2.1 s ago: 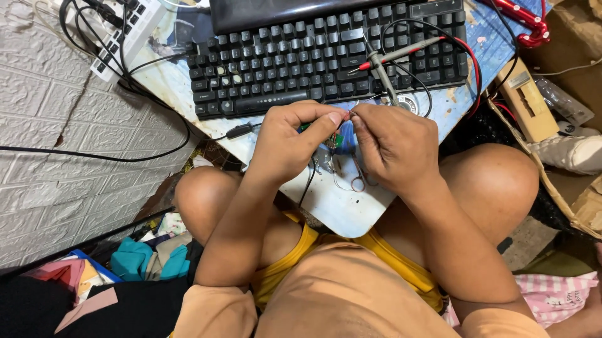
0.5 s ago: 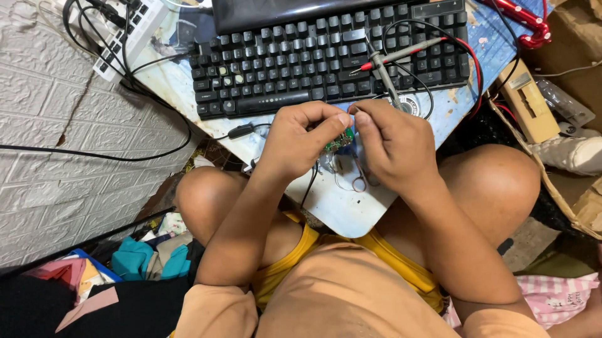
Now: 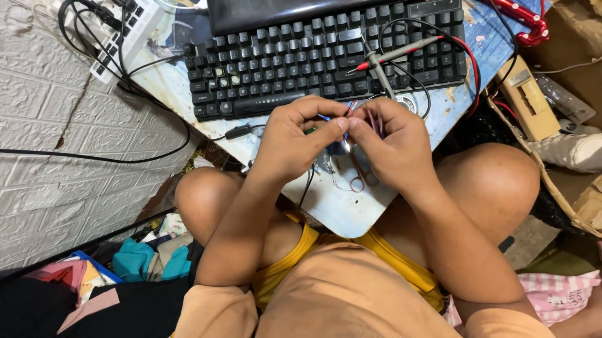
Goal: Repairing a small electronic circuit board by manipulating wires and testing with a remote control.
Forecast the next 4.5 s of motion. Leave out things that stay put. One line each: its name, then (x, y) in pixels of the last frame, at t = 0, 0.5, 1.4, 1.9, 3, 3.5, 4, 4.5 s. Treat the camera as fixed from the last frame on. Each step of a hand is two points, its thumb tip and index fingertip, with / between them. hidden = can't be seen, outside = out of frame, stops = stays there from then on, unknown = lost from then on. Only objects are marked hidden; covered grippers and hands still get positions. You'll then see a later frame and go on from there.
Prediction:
small green circuit board with wires: (315, 131) (309, 126) (316, 127) (315, 130) (331, 132) stops
left hand: (345, 121)/(349, 110) (337, 114)/(340, 105) (342, 119)/(347, 109) (344, 120)/(349, 115) (341, 116)/(348, 117) (337, 124)/(347, 118) (337, 119)/(347, 118) (341, 121)/(346, 124)
right hand: (350, 122)/(349, 121) (362, 119)/(349, 103) (361, 119)/(349, 117) (363, 114)/(350, 120) (362, 117)/(356, 125) (367, 115)/(358, 124) (367, 118)/(359, 126) (361, 117)/(351, 120)

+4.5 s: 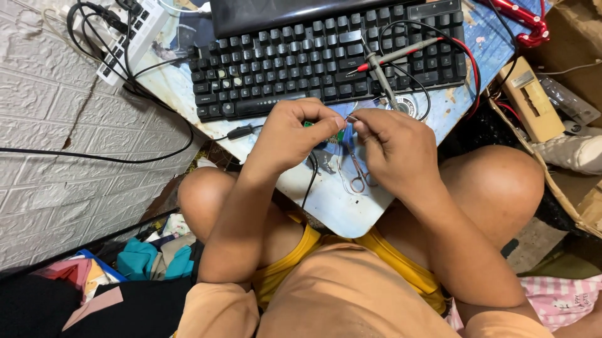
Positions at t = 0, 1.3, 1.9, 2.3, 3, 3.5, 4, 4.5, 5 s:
small green circuit board with wires: (328, 132) (329, 133) (326, 131) (329, 132) (331, 130) (329, 130) (332, 129) (324, 124) (316, 119)
left hand: (340, 122)/(346, 124) (338, 119)/(344, 121) (338, 116)/(343, 116) (336, 115)/(342, 119) (338, 110)/(344, 115) (338, 108)/(343, 114) (338, 109)/(345, 113) (333, 118)/(342, 110) (335, 123)/(335, 100)
right hand: (360, 118)/(351, 120) (351, 117)/(344, 127) (348, 111)/(339, 124) (347, 113)/(339, 127) (348, 111)/(339, 122) (346, 110)/(336, 122) (350, 107)/(340, 119) (355, 107)/(344, 118) (354, 115)/(351, 109)

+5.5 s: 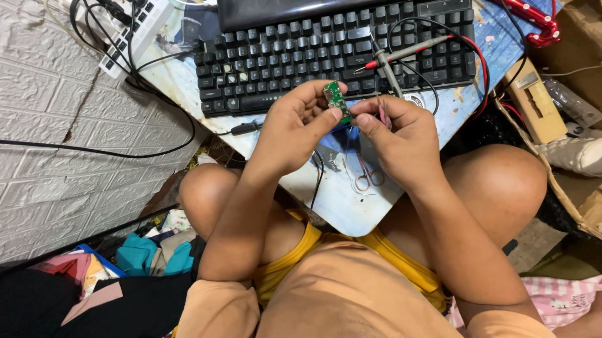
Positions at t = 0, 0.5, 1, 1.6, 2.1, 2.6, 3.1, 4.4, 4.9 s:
small green circuit board with wires: (337, 101) (336, 100) (331, 102) (314, 97) (320, 100) stops
left hand: (337, 112)/(344, 86) (337, 111)/(343, 77) (349, 125)/(350, 99) (340, 109)/(336, 90) (347, 110)/(342, 92) (347, 114)/(343, 95) (347, 112)/(343, 96) (351, 112)/(344, 85) (347, 113)/(346, 85)
right hand: (359, 114)/(354, 107) (360, 112)/(369, 98) (362, 113)/(368, 102) (379, 119)/(361, 112) (364, 117)/(348, 117) (365, 115)/(354, 126) (363, 113)/(351, 127) stops

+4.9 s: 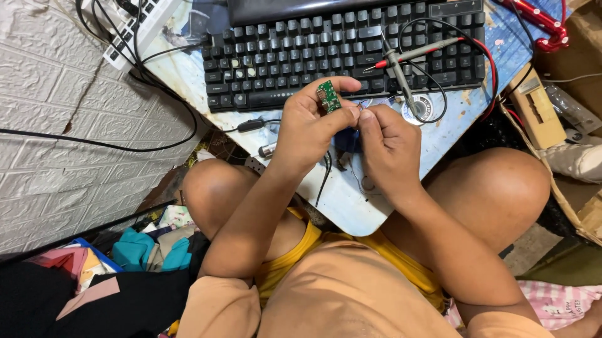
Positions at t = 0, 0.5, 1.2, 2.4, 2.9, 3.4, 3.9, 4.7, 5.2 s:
small green circuit board with wires: (328, 98) (330, 97) (345, 96) (348, 98) (342, 98) (346, 101) (331, 95) (341, 104) (347, 111)
left hand: (357, 112)/(356, 84) (358, 114)/(357, 86) (345, 114)/(346, 81) (356, 122)/(355, 81) (355, 122)/(357, 93) (363, 127)/(364, 103) (345, 116)/(345, 93) (353, 131)/(355, 106) (356, 138)/(363, 114)
right hand: (369, 112)/(357, 127) (369, 111)/(358, 129) (362, 115)/(366, 105) (366, 117)/(367, 115) (383, 107)/(371, 112) (377, 115)/(368, 124) (413, 102)/(407, 97) (366, 125)/(373, 109) (374, 125)/(376, 118)

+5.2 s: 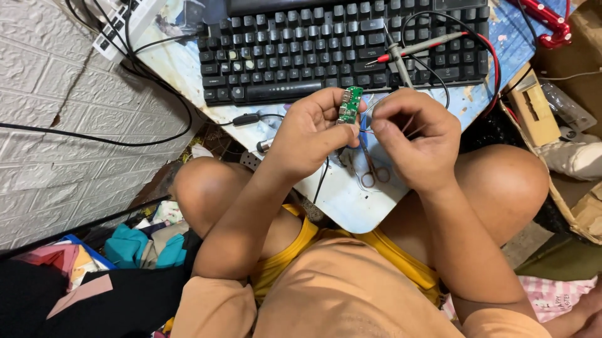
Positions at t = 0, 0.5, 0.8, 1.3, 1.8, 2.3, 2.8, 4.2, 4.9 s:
small green circuit board with wires: (350, 105) (347, 104) (349, 109) (338, 97) (342, 107) (330, 102) (333, 108) hidden hidden
small metal scissors: (371, 165) (371, 165) (371, 165) (371, 165) (371, 165) (371, 165) (371, 165) (375, 179) (392, 159)
left hand: (358, 133)/(366, 108) (355, 131)/(364, 108) (354, 136)/(365, 113) (351, 120)/(354, 95) (355, 132)/(325, 51) (346, 131)/(350, 128) (346, 140)/(347, 139) (324, 116)/(325, 114) (335, 116)/(334, 116)
right hand: (376, 119)/(380, 113) (369, 130)/(375, 112) (369, 133)/(378, 124) (365, 132)/(376, 99) (368, 129)/(375, 106) (360, 134)/(364, 123) (359, 132)/(364, 138) (375, 166)/(378, 151) (391, 156)/(381, 139)

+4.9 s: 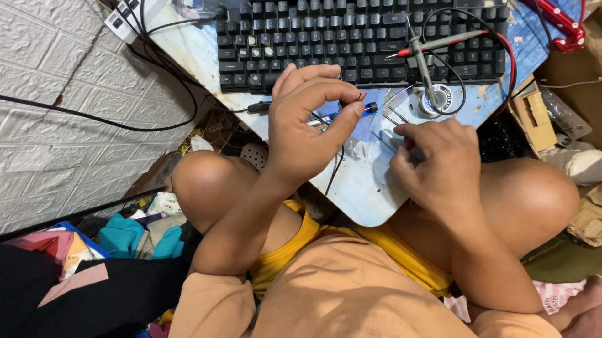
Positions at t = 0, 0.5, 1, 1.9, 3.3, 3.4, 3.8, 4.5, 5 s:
small green circuit board with wires: hidden hidden hidden hidden (362, 147) (365, 144) (350, 149) (343, 138) (343, 146)
small metal scissors: (406, 153) (397, 119) (369, 136) (382, 127) (420, 116) (419, 117) (421, 129) (396, 116) (387, 118)
left hand: (358, 105)/(357, 104) (382, 131)/(382, 129) (367, 110)/(368, 111) (364, 124)/(366, 126) (383, 136)/(388, 99) (381, 142)/(389, 100) (378, 146)/(385, 155) (372, 137)/(369, 138) (367, 149)/(363, 152)
right hand: (404, 150)/(395, 133) (402, 137)/(410, 127) (378, 149)/(382, 146) (374, 137)/(385, 119) (396, 136)/(418, 113) (397, 137)/(421, 114) (397, 143)/(424, 110) (383, 132)/(412, 110) (378, 140)/(404, 114)

